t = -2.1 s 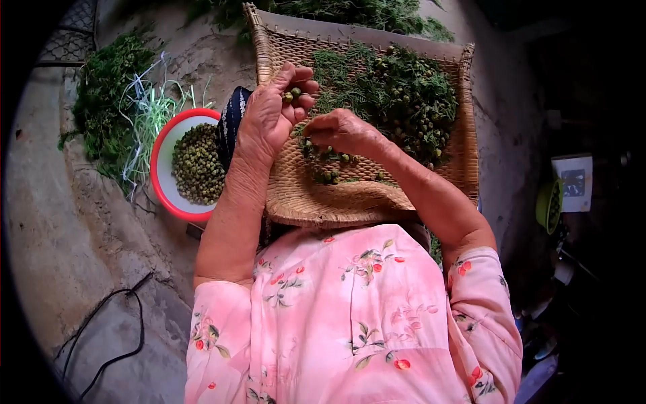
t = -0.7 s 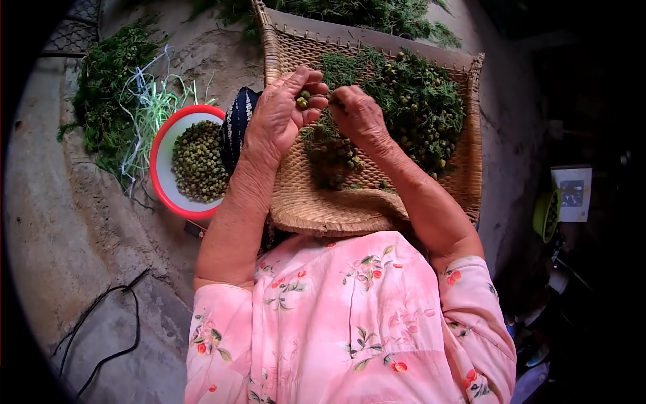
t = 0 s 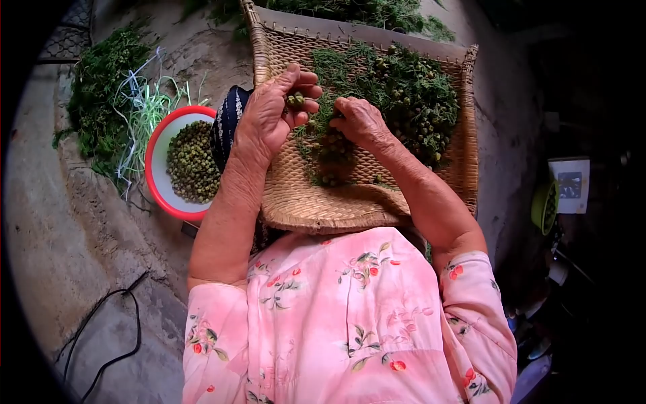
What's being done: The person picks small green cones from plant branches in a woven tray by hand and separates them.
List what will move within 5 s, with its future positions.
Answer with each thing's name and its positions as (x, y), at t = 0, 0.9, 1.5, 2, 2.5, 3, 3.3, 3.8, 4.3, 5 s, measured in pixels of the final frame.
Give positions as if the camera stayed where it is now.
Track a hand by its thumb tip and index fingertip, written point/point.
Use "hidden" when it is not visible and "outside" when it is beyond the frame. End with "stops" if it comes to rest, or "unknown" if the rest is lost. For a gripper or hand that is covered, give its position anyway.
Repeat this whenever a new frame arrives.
handful of small green cones: (295, 100) (297, 103) (299, 103) (298, 103) (302, 107) (295, 107) (296, 108) (303, 114) (299, 111) (297, 108)
left hand: (294, 65)/(311, 79) (300, 67)/(315, 81) (299, 69)/(315, 84) (300, 70)/(314, 81) (307, 73)/(319, 86) (303, 70)/(315, 84) (304, 73)/(316, 84) (312, 78)/(322, 93) (307, 75)/(319, 88) (303, 74)/(316, 83)
right hand: (334, 120)/(343, 111) (338, 124)/(348, 118) (328, 86)/(322, 82) (385, 174)/(378, 173) (357, 124)/(357, 108) (377, 180)/(370, 181) (381, 167)/(374, 162) (337, 106)/(337, 97) (355, 100)/(350, 97) (368, 123)/(366, 118)

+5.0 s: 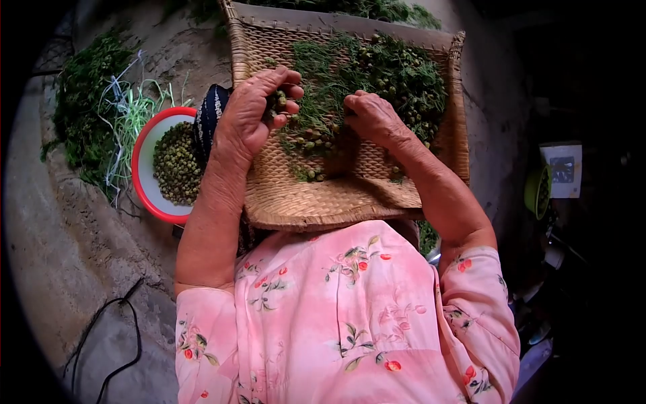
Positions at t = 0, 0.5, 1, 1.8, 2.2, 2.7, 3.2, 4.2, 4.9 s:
left hand: (281, 67)/(295, 76) (280, 64)/(296, 82) (281, 65)/(296, 78) (281, 63)/(296, 79) (282, 64)/(296, 79) (279, 62)/(298, 79) (279, 62)/(296, 76) (269, 57)/(292, 71) (269, 57)/(293, 74)
right hand: (353, 115)/(350, 109) (326, 86)/(321, 74) (346, 123)/(346, 115) (341, 118)/(336, 114) (339, 123)/(332, 116) (325, 125)/(330, 108) (335, 119)/(329, 112) (295, 124)/(297, 111) (322, 102)/(318, 98)

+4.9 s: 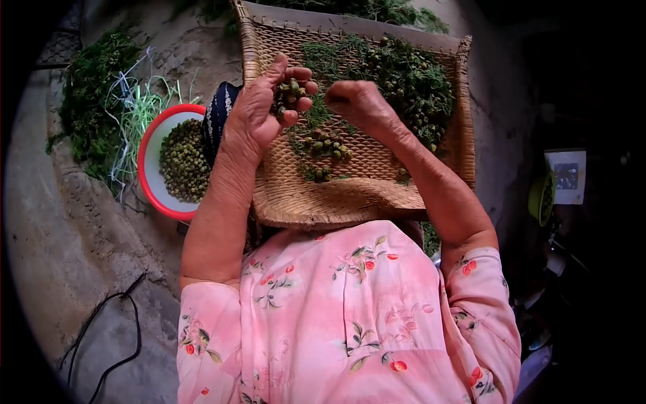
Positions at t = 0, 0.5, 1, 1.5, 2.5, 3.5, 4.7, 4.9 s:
handful of small green cones: (289, 95) (290, 97) (286, 96) (288, 96) (202, 92) hidden hidden hidden
left hand: (281, 56)/(304, 74) (287, 58)/(305, 76) (276, 51)/(302, 74) (282, 56)/(305, 74) (175, 73)/(198, 62) (257, 52)/(278, 53) (295, 74)/(310, 84) (297, 71)/(313, 87)
right hand: (331, 102)/(327, 98) (328, 123)/(330, 118) (320, 67)/(316, 62) (314, 142)/(312, 137) (332, 146)/(331, 134) (328, 144)/(330, 131) (348, 139)/(345, 123) (327, 109)/(330, 93)

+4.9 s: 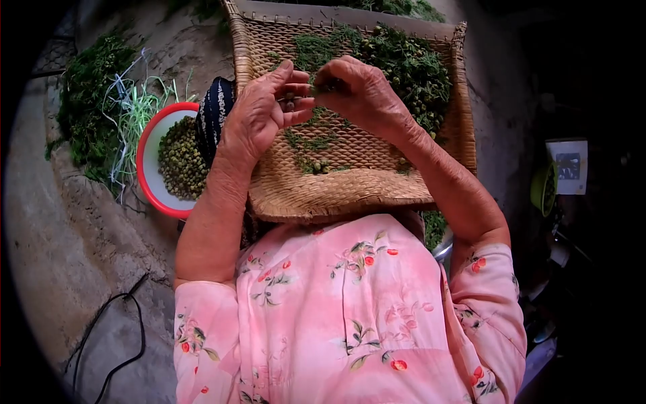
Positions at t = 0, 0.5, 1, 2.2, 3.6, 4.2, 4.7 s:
handful of small green cones: (288, 102) (287, 94) (287, 96) (290, 97) (290, 89) (275, 80) (280, 83)
left hand: (287, 61)/(304, 77) (280, 59)/(301, 74) (281, 61)/(300, 75) (285, 64)/(302, 78) (280, 54)/(300, 70) (261, 48)/(283, 54) (272, 49)/(290, 58)
right hand: (319, 98)/(322, 82) (322, 168)/(320, 157) (336, 120)/(333, 115) (332, 109)/(331, 102) (340, 64)/(346, 50) (319, 79)/(311, 67) (365, 81)/(357, 62)

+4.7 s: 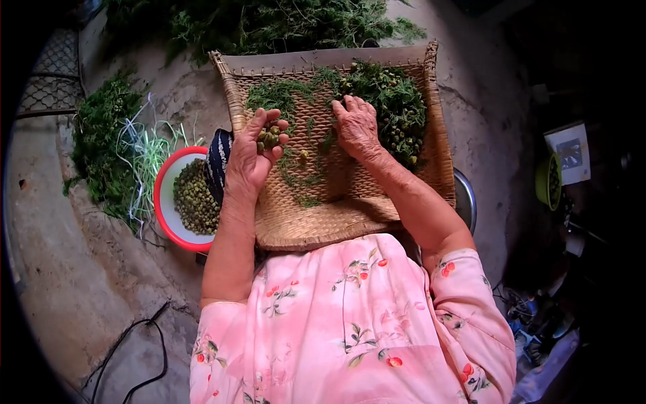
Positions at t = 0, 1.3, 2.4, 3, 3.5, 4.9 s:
handful of small green cones: (268, 137) (271, 135) (276, 138) (276, 138) (278, 141) (348, 127)
left hand: (258, 110)/(275, 114) (262, 110)/(279, 114) (270, 113)/(283, 118) (269, 113)/(283, 119) (271, 113)/(286, 121) (279, 115)/(285, 118)
right hand: (345, 120)/(336, 104) (352, 144)/(355, 143) (335, 142)/(327, 130) (328, 155)/(329, 147) (330, 144)/(329, 142) (360, 95)/(338, 108)

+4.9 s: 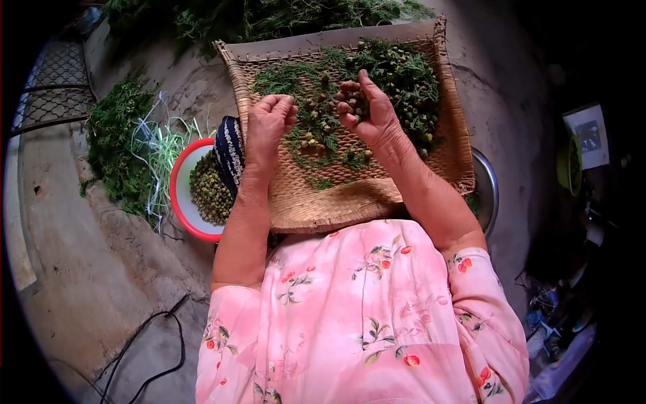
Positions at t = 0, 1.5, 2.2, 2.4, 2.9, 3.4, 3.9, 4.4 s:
woven wicker tray: (349, 131) (349, 131) (349, 131) (349, 131) (349, 131) (349, 131) (349, 131) (362, 98)
handful of small green cones: (356, 104) (344, 135) (349, 138) (349, 136) (346, 141) (348, 146) (354, 129) (352, 137)
left hand: (284, 95)/(290, 98) (338, 134)/(334, 123) (343, 135)/(358, 119) (348, 130)/(360, 109) (341, 133)/(352, 122) (352, 145)/(363, 139) (345, 189)/(327, 188) (344, 220)/(315, 223)
right hand: (366, 70)/(344, 85) (346, 104)/(336, 120) (352, 103)/(343, 121) (347, 102)/(339, 117) (341, 100)/(332, 118) (343, 105)/(337, 125) (356, 98)/(348, 114) (352, 106)/(345, 124)

